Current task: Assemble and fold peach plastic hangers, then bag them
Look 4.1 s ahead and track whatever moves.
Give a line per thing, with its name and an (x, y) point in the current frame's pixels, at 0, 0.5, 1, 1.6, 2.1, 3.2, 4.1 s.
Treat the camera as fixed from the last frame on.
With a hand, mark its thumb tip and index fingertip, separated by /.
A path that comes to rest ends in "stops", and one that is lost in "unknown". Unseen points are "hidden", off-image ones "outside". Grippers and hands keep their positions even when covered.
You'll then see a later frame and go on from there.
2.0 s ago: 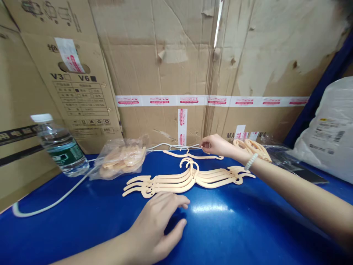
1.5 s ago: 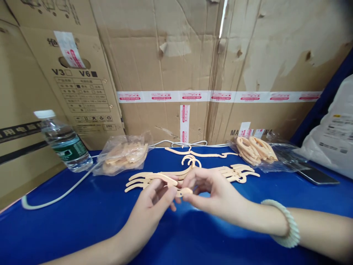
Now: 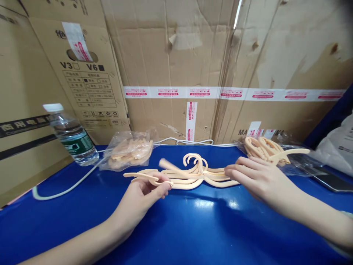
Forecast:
peach folding plastic hanger: (199, 175) (222, 167) (226, 178) (222, 182) (215, 172) (206, 184) (200, 166)
peach folding plastic hanger: (203, 180) (203, 180) (203, 180) (203, 180) (203, 180) (206, 177) (201, 162)
peach folding plastic hanger: (199, 174) (199, 174) (199, 174) (199, 174) (199, 174) (206, 172) (201, 158)
peach folding plastic hanger: (198, 168) (198, 168) (198, 168) (198, 168) (198, 168) (203, 167) (200, 154)
left hand: (172, 182)/(169, 185) (169, 180)/(165, 184) (171, 182)/(171, 186) (170, 181)/(164, 188) (171, 181)/(163, 183) (188, 254)/(198, 203) (184, 206)/(189, 179)
right hand: (237, 174)/(228, 177) (244, 180)/(234, 171) (241, 184)/(234, 181) (239, 191)/(231, 188) (236, 190)/(227, 183) (228, 195)/(218, 176) (215, 172)/(209, 159)

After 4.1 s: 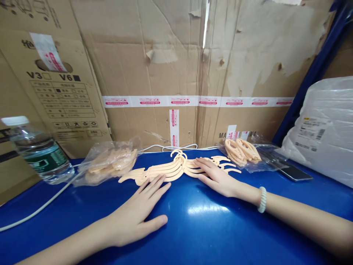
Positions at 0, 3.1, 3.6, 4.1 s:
left hand: (166, 215)/(172, 185) (154, 210)/(168, 197) (149, 203)/(160, 188) (153, 214)/(167, 198)

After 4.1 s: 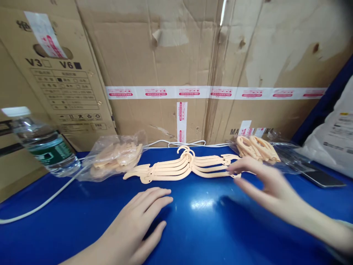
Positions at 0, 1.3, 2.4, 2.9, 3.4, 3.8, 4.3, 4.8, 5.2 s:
peach folding plastic hanger: (191, 170) (197, 170) (191, 176) (199, 220) (196, 229) (197, 219) (194, 224) (193, 212) (194, 212)
left hand: (160, 218)/(175, 202) (153, 195)/(149, 168) (163, 192)/(164, 186) (169, 191)/(166, 184) (186, 205)/(187, 195) (187, 209)/(179, 202) (186, 208)/(184, 209) (175, 225)/(182, 222) (178, 224)/(182, 227)
right hand: (232, 179)/(223, 170) (234, 184)/(232, 186) (234, 187)/(222, 172) (224, 185)/(225, 175) (224, 247)/(198, 215) (227, 254)/(202, 216) (225, 250)/(199, 216) (217, 228)/(199, 194) (221, 228)/(198, 210)

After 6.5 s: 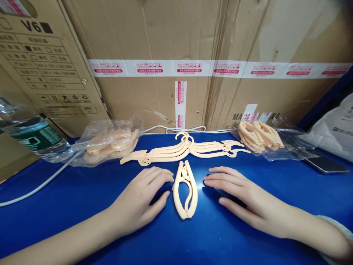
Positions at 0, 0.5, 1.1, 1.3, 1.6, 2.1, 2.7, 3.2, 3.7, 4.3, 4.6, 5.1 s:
peach folding plastic hanger: (189, 152) (189, 152) (189, 152) (189, 152) (189, 152) (189, 152) (192, 151) (195, 145) (199, 141) (192, 150) stops
left hand: (166, 190)/(176, 184) (168, 194)/(180, 188) (166, 191)/(177, 188) (165, 190)/(176, 188) (164, 189)/(173, 189) (163, 190)/(174, 189) (163, 188)/(174, 187) (159, 181)/(168, 176) (158, 166)/(151, 149) (162, 170)/(166, 163) (162, 170)/(166, 163) (161, 168)/(164, 156)
right hand: (220, 198)/(203, 185) (220, 222)/(194, 194) (221, 232)/(194, 195) (221, 220)/(197, 193) (223, 199)/(202, 184) (226, 170)/(216, 156) (227, 165)/(216, 159) (230, 158)/(228, 161) (233, 159)/(232, 160) (240, 165)/(230, 161) (251, 163)/(233, 156) (233, 162)/(226, 155)

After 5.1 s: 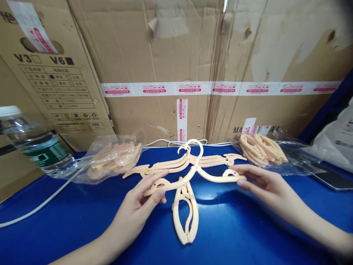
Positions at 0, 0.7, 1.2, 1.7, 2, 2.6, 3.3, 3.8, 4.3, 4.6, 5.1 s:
peach folding plastic hanger: (185, 212) (185, 212) (185, 212) (185, 212) (185, 212) (185, 203) (180, 201) (178, 203) stops
peach folding plastic hanger: (196, 167) (196, 230) (201, 226) (204, 223) (200, 221) (211, 206) (206, 204) (206, 205) (201, 204) stops
left hand: (164, 186)/(167, 172) (185, 203)/(178, 191) (188, 218)/(191, 215) (190, 221)/(197, 210) (185, 218)/(195, 207) (183, 257)/(200, 226) (184, 258)/(195, 220) (162, 207)/(170, 199) (156, 209)/(155, 211) (160, 204)/(159, 207) (158, 207)/(158, 210)
right hand: (236, 180)/(229, 171) (226, 236)/(207, 221) (235, 250)/(208, 213) (235, 245)/(208, 210) (234, 245)/(205, 213) (221, 234)/(206, 190) (216, 235)/(202, 193) (220, 235)/(206, 191) (226, 222)/(212, 203) (228, 222)/(208, 205) (228, 223)/(205, 202)

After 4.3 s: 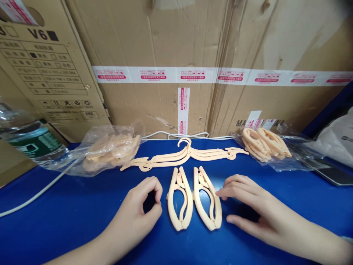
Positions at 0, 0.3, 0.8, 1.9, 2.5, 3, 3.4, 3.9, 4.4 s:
peach folding plastic hanger: (190, 155) (190, 155) (190, 155) (190, 155) (190, 155) (189, 155) (190, 156) (194, 158) (210, 141)
left hand: (155, 203)/(154, 205) (159, 198)/(158, 201) (158, 200)/(157, 204) (154, 188)/(155, 190) (156, 187)/(159, 187) (157, 189)/(159, 191) (157, 190)/(160, 193) (158, 189)/(161, 191) (158, 180)/(157, 164)
right hand: (228, 217)/(214, 197) (230, 216)/(210, 199) (230, 217)/(206, 197) (231, 206)/(212, 189) (229, 177)/(220, 160) (228, 178)/(218, 157) (229, 173)/(219, 158) (229, 169)/(223, 170) (240, 164)/(240, 166)

